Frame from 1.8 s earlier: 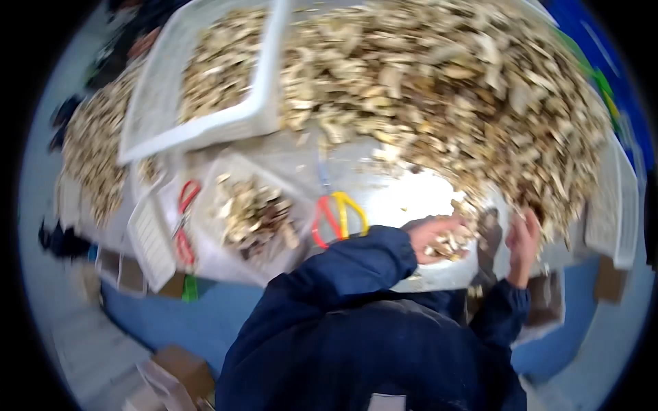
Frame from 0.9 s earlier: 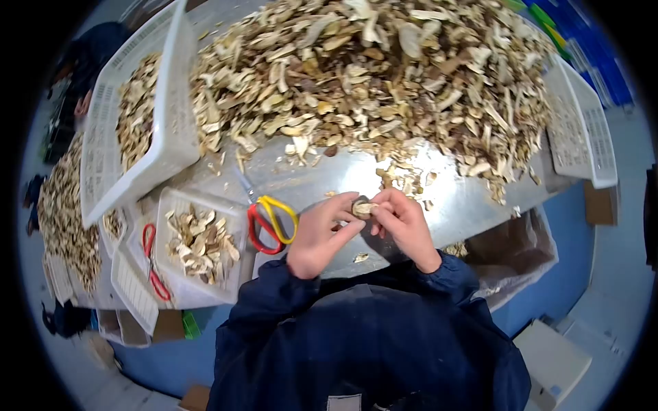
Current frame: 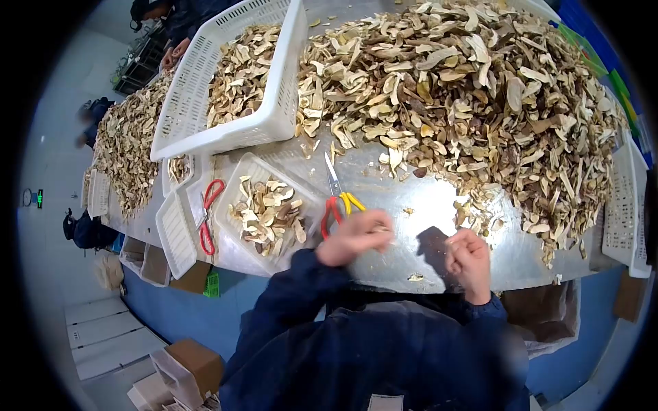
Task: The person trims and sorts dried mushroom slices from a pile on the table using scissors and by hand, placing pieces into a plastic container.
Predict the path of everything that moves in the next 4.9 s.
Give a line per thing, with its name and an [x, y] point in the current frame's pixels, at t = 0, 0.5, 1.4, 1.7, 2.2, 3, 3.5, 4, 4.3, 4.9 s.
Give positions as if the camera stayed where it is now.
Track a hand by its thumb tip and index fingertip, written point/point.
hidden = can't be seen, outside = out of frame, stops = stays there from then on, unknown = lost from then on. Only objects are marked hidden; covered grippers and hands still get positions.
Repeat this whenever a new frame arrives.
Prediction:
handful of dried mushroom slices: hidden hidden hidden hidden hidden [428, 237] [430, 211] hidden hidden hidden
small yellowish mushroom slice: hidden hidden hidden hidden hidden hidden [479, 266] [478, 259] [468, 254] hidden
left hand: [391, 239]/[388, 237] [307, 151]/[296, 153] [414, 256]/[415, 255] [275, 223]/[274, 212] [434, 285]/[441, 269] [431, 220]/[441, 234] [433, 190]/[446, 201] [452, 226]/[461, 231] [457, 245]/[460, 245] [454, 242]/[447, 251]
right hand: [451, 246]/[450, 243] [501, 236]/[503, 224] [425, 256]/[425, 261] [499, 238]/[503, 234] [482, 232]/[488, 230] [480, 226]/[477, 217] [520, 249]/[522, 233] [478, 264]/[478, 252] [474, 260]/[473, 243] [492, 235]/[497, 233]

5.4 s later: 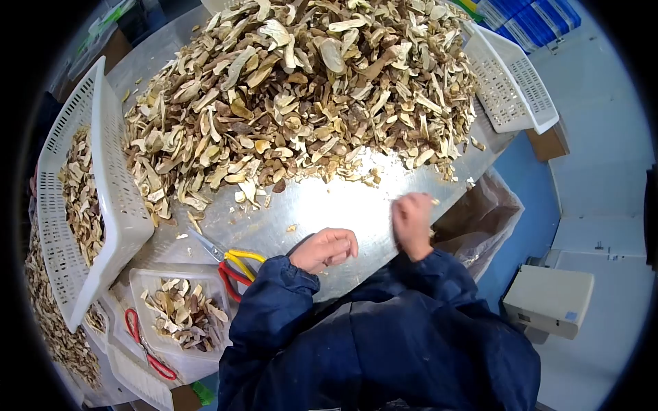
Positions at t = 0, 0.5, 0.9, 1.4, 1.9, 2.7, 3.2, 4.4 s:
handful of dried mushroom slices: hidden [331, 240] [332, 239] [328, 236] [338, 254] hidden hidden [329, 244]
long pale mushroom slice: hidden hidden hidden hidden hidden [347, 194] [343, 218] hidden
left hand: [348, 240]/[352, 256] [339, 219]/[352, 222] [336, 213]/[357, 220] [323, 204]/[352, 212] [352, 235]/[362, 233] [328, 210]/[326, 197] [343, 220]/[342, 217] [339, 220]/[351, 223]
right hand: [397, 206]/[400, 206] [361, 180]/[364, 174] [360, 164]/[359, 159] [349, 165]/[350, 160] [366, 185]/[364, 173] [360, 206]/[357, 187] [353, 221]/[352, 214] [361, 176]/[363, 170]

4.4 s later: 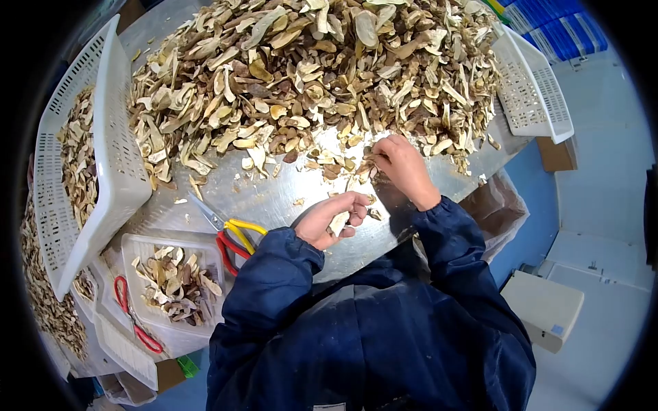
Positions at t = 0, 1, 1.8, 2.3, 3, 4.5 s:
left hand: [352, 198]/[364, 203] [353, 198]/[370, 203] [345, 188]/[368, 197] [349, 190]/[373, 201] [361, 201]/[372, 216] [352, 195]/[366, 205]
right hand: [379, 156]/[381, 150] [363, 170]/[368, 167] [364, 145]/[360, 136] [344, 157]/[346, 150] [333, 177]/[341, 168] [364, 127]/[377, 131]

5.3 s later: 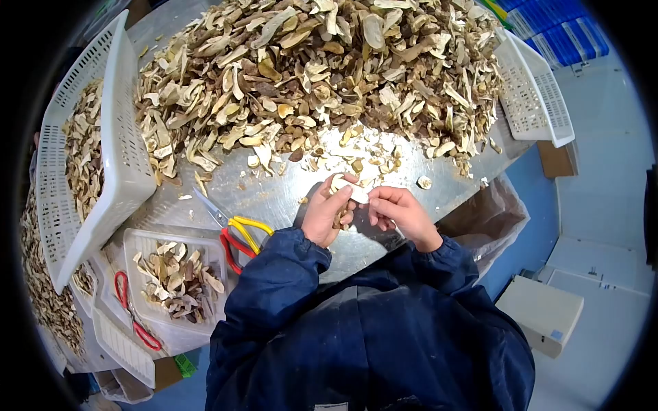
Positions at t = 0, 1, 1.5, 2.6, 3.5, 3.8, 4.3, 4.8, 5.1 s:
handful of dried mushroom slices: [340, 214] [329, 198] [337, 195] [338, 199] [334, 203] [333, 204] [342, 209] [130, 309] hidden
white dried mushroom slice: hidden hidden hidden hidden hidden [379, 116] [393, 150] [381, 165] [355, 191]
left hand: [349, 188]/[352, 178] [327, 174]/[338, 167] [349, 186]/[349, 183] [345, 186]/[347, 183] [325, 174]/[331, 180] [323, 175]/[329, 179] [331, 179]/[342, 179] [120, 299]/[124, 290] [150, 262]/[122, 257]
right hand: [373, 200]/[368, 209] [357, 155]/[361, 152] [358, 191]/[360, 189] [360, 183]/[354, 180] [377, 170]/[378, 166] [382, 117]/[388, 108] [401, 152]/[397, 152] [391, 167]/[382, 159] [368, 199]/[356, 183]

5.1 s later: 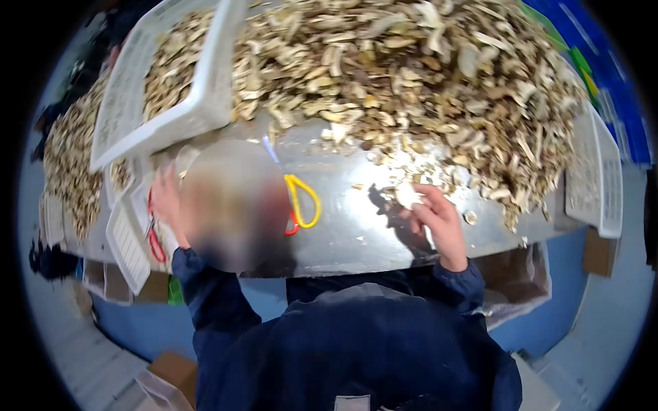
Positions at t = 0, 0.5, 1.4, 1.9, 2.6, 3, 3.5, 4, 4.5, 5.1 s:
white dried mushroom slice: [407, 195] [402, 215] [397, 201] hidden hidden hidden hidden hidden hidden hidden
handful of pale mushroom slices: hidden hidden [416, 191] [390, 195] [404, 188] [385, 196] [382, 200] [392, 190] [388, 196] [378, 197]
left hand: [197, 179]/[173, 165] [386, 223]/[388, 192] [410, 172]/[429, 171] [403, 171]/[420, 171] [414, 191]/[414, 191] [390, 164]/[386, 177] [394, 171]/[402, 166] [404, 184]/[406, 180] [405, 183]/[409, 187] [380, 159]/[376, 172]
right hand: [416, 206]/[411, 189] [410, 224]/[407, 219] [458, 161]/[453, 156] [440, 164]/[435, 171] [420, 199]/[420, 196] [418, 198]/[418, 199] [448, 166]/[449, 161] [420, 201]/[419, 190] [409, 196]/[409, 204] [478, 180]/[482, 192]

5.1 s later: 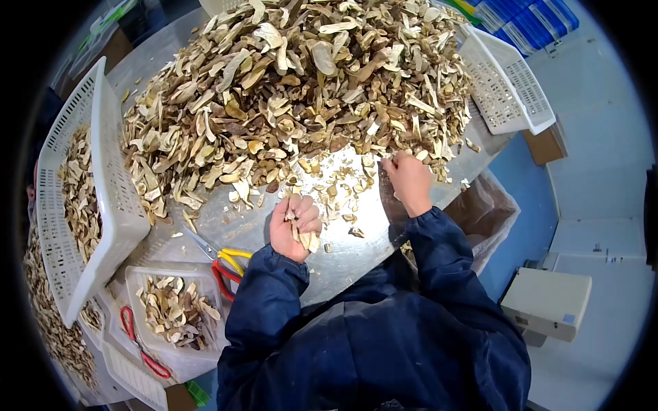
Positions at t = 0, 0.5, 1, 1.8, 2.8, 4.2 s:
handful of pale mushroom slices: [302, 231] [308, 228] [311, 230] [318, 224] stops
left hand: [285, 197]/[289, 211] [290, 199]/[307, 182] [291, 197]/[310, 181] [301, 199]/[319, 179] [301, 199]/[318, 183] [299, 199]/[317, 186]
right hand: [389, 159]/[398, 167] [358, 190]/[363, 186] [414, 163]/[413, 149] [391, 171]/[398, 169] [393, 168]/[399, 165] [415, 155]/[405, 153]

